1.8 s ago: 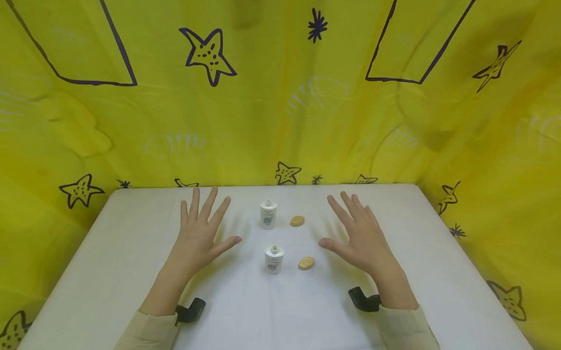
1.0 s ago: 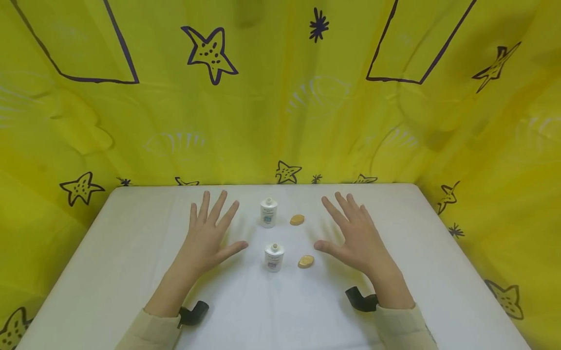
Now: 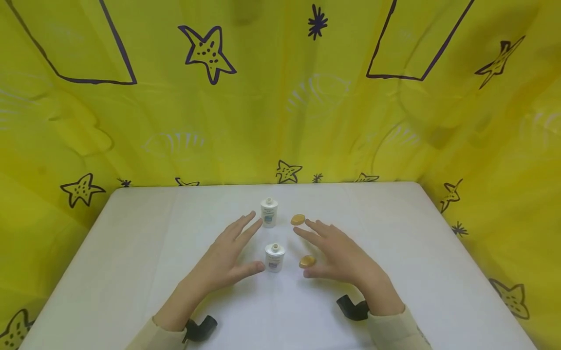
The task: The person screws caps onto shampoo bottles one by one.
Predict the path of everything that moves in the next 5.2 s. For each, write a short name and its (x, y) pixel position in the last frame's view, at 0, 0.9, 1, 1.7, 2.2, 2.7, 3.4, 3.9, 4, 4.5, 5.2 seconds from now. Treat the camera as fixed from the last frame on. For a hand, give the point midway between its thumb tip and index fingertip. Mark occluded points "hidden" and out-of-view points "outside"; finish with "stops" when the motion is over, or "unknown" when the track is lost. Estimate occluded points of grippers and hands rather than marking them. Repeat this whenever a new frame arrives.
gold oval bottle cap: (307, 262) (306, 262) (306, 261) (308, 239) (303, 229) (290, 240) (285, 242) stops
left hand: (266, 244) (279, 254) stops
right hand: (303, 252) (310, 264) (310, 264) (311, 241) (306, 232) (294, 242) (290, 245) (291, 245) (291, 247) stops

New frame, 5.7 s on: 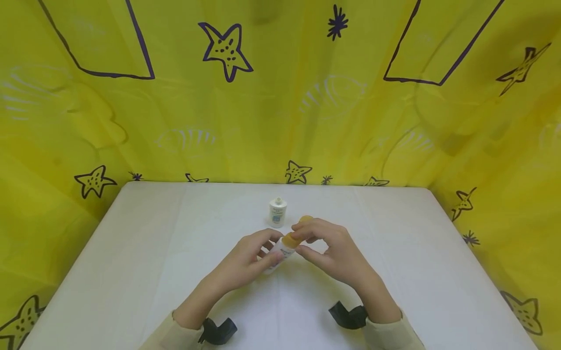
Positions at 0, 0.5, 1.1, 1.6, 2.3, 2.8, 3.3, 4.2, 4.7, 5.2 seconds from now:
small white shampoo bottle with purple label: (280, 253) (278, 251) (279, 251) (279, 254) (278, 250) (279, 250) (279, 252) (279, 251) (278, 250) (275, 265)

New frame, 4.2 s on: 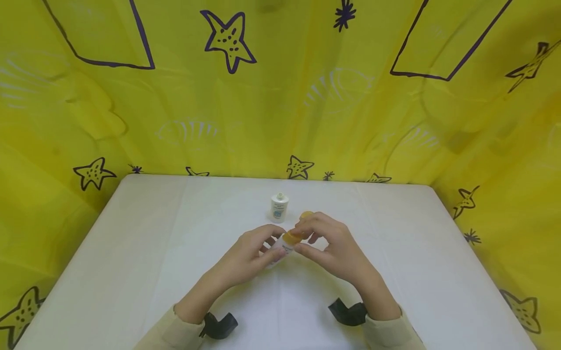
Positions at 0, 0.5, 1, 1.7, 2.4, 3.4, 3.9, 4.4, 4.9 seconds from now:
small white shampoo bottle with purple label: (280, 247) (280, 247) (276, 261) (279, 261) (278, 261) (280, 250) (279, 248) stops
left hand: (292, 244) (290, 245) (291, 250) (293, 252) (291, 257) (292, 248) (291, 247) stops

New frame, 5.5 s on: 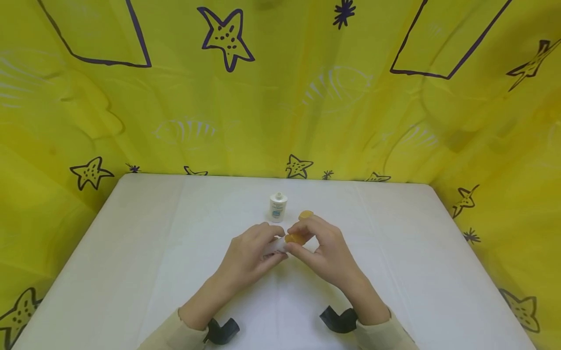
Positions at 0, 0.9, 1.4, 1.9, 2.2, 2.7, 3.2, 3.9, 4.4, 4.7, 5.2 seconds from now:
gold oval bottle cap: (296, 238) (297, 237) (292, 230) (286, 229) (285, 232) (283, 234) stops
left hand: (289, 246) (292, 247) (289, 241) (286, 237) (286, 240) (284, 242) (284, 244) (268, 216) (273, 203) (278, 204) (280, 209)
right hand: (291, 242) (292, 239) (296, 233) (293, 240) (292, 242) (291, 244) (293, 246) (314, 219) (308, 216) (308, 217) (304, 218)

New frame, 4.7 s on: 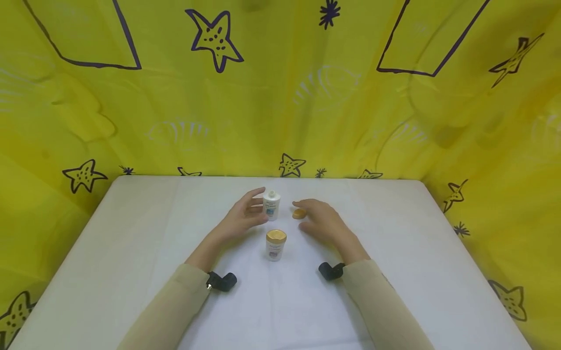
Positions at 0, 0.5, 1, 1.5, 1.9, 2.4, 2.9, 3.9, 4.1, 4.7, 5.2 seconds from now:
small white shampoo bottle with teal label: (272, 205) (271, 206) (272, 207) (268, 209) (267, 210) (273, 220) stops
gold oval bottle cap: (299, 214) (298, 213) (298, 214) (298, 206) (298, 206) (292, 209) (290, 212) (285, 213) stops
left hand: (271, 203) (273, 208) (274, 208) (269, 210) (268, 212) (271, 221) stops
right hand: (301, 215) (297, 216) (298, 217) (299, 207) (300, 206) (294, 211) (292, 213) (291, 214) (290, 214) (291, 212) (288, 218)

